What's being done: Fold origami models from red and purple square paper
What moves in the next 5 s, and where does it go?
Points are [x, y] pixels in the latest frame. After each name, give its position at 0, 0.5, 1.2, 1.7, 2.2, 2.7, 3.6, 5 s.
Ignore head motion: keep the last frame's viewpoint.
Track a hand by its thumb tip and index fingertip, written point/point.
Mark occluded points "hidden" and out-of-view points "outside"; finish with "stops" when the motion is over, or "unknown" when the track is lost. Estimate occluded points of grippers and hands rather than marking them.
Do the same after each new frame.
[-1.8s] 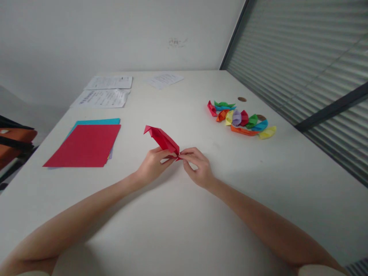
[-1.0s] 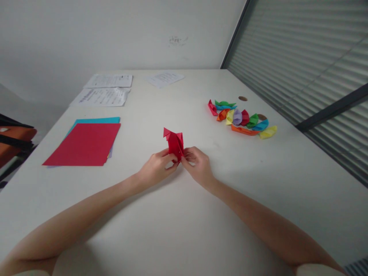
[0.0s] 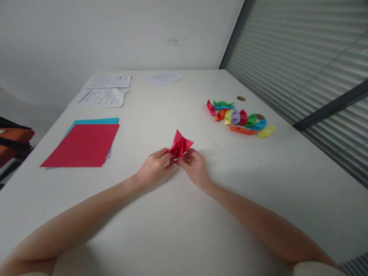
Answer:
red folded origami boat: [180, 145] [179, 145] [186, 146] [182, 146] [180, 145] [179, 145] [172, 153] [173, 169]
left hand: [172, 160]/[174, 159] [173, 162]/[175, 162] [171, 160]/[175, 148] [173, 159]/[174, 147] [173, 160]/[174, 158] [175, 161]/[177, 156] [173, 154]/[171, 135] [172, 154]/[167, 142]
right hand: [176, 158]/[179, 153] [178, 158]/[179, 150] [176, 157]/[178, 153] [174, 159]/[178, 153] [174, 161]/[178, 153] [176, 160]/[177, 154] [175, 165]/[174, 161] [168, 145]/[172, 145]

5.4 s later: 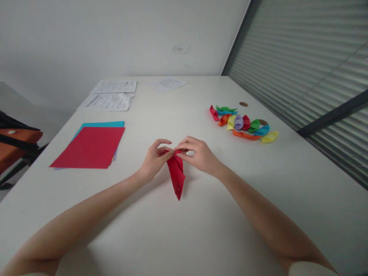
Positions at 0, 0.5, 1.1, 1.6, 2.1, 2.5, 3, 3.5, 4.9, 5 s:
red folded origami boat: [177, 173] [174, 175] [175, 164] [177, 168] [177, 173] [176, 173] [176, 171] stops
left hand: [176, 151]/[170, 144] [176, 151]/[173, 147] [174, 149]/[171, 146] [175, 154]/[175, 149] [179, 157]/[178, 152] [176, 160]/[176, 153] [175, 156]/[173, 152] [173, 155]/[175, 153] [174, 153]/[174, 148] [173, 154]/[173, 147]
right hand: [176, 154]/[171, 153] [179, 151]/[171, 154] [182, 147]/[174, 148] [182, 150]/[174, 145] [183, 153]/[175, 149] [181, 154]/[173, 149] [178, 155]/[174, 152] [180, 153]/[177, 155] [179, 154]/[176, 156] [178, 155]/[175, 157]

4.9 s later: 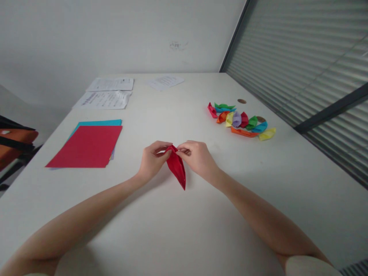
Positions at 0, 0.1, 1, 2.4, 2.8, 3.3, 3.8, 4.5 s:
red folded origami boat: [177, 166] [175, 167] [172, 166] [178, 148] [182, 146] [180, 148] [180, 153] [178, 157]
left hand: [172, 151]/[172, 146] [172, 152]/[171, 145] [171, 149]/[172, 145] [164, 146]/[160, 142] [175, 155]/[169, 143] [170, 153]/[173, 149] [171, 160]/[172, 155] [175, 165]/[179, 156]
right hand: [178, 151]/[175, 153] [176, 153]/[174, 155] [175, 154]/[168, 149] [194, 154]/[195, 150] [199, 150]/[197, 148] [196, 151]/[194, 152] [196, 154]/[193, 154] [193, 158]/[187, 157]

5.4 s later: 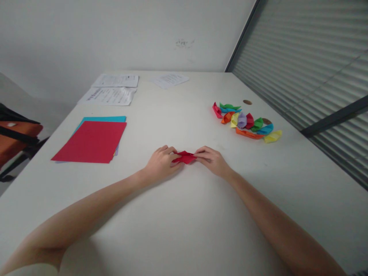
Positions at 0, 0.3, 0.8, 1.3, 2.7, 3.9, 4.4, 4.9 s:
red folded origami boat: [183, 157] [182, 158] [182, 160] [185, 154] [186, 151] [185, 153] [187, 152] [193, 150]
left hand: [181, 163]/[183, 158] [183, 164]/[182, 160] [187, 166]/[188, 157] [183, 163]/[183, 155] [177, 151]/[174, 145] [175, 153]/[178, 150] [178, 151]/[181, 148] [180, 156]/[182, 152]
right hand: [197, 158]/[191, 157] [195, 158]/[191, 159] [192, 156]/[190, 158] [199, 153]/[196, 149] [197, 151]/[196, 148] [197, 153]/[194, 150] [198, 151]/[194, 149] [201, 151]/[196, 147]

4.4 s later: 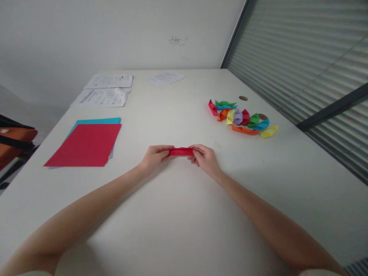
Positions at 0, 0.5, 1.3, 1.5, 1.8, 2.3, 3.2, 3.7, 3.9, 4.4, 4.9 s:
red folded origami boat: [181, 152] [187, 150] [182, 151] [182, 152] [182, 150] [181, 152] [180, 149] [178, 146] [179, 145] [183, 145] [188, 151]
left hand: [171, 151]/[175, 148] [174, 156]/[176, 152] [172, 156]/[173, 155] [171, 156]/[170, 157] [172, 154]/[170, 153] [172, 157]/[171, 158] [170, 145]/[165, 144] [167, 142]/[162, 143] [169, 141]/[162, 142] [169, 144]/[168, 145] [179, 159]/[177, 155]
right hand: [192, 150]/[188, 148] [196, 150]/[191, 146] [192, 156]/[187, 154] [192, 155]/[191, 156] [193, 153]/[194, 155] [193, 156]/[194, 157] [193, 148]/[193, 144] [194, 147]/[193, 146] [194, 145]/[193, 143] [197, 144]/[198, 145] [201, 140]/[201, 142]

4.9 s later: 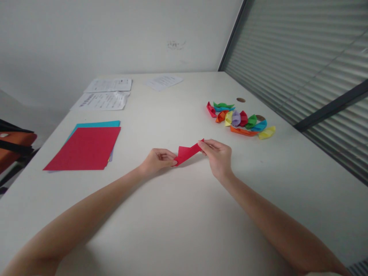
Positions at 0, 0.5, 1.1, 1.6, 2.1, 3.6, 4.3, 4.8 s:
red folded origami boat: [186, 153] [186, 153] [174, 170] [174, 171] [174, 173] [172, 176] [177, 169] [180, 174]
left hand: [177, 161]/[175, 158] [179, 163]/[179, 157] [184, 162]/[179, 166] [183, 162]/[176, 168] [186, 164]/[187, 166] [176, 155]/[178, 147] [175, 150]/[173, 150] [174, 158]/[172, 155]
right hand: [198, 142]/[199, 144] [199, 143]/[198, 147] [183, 158]/[185, 161] [186, 157]/[187, 167] [186, 158]/[183, 162] [176, 152]/[179, 163] [177, 153]/[176, 158] [177, 161]/[174, 160]

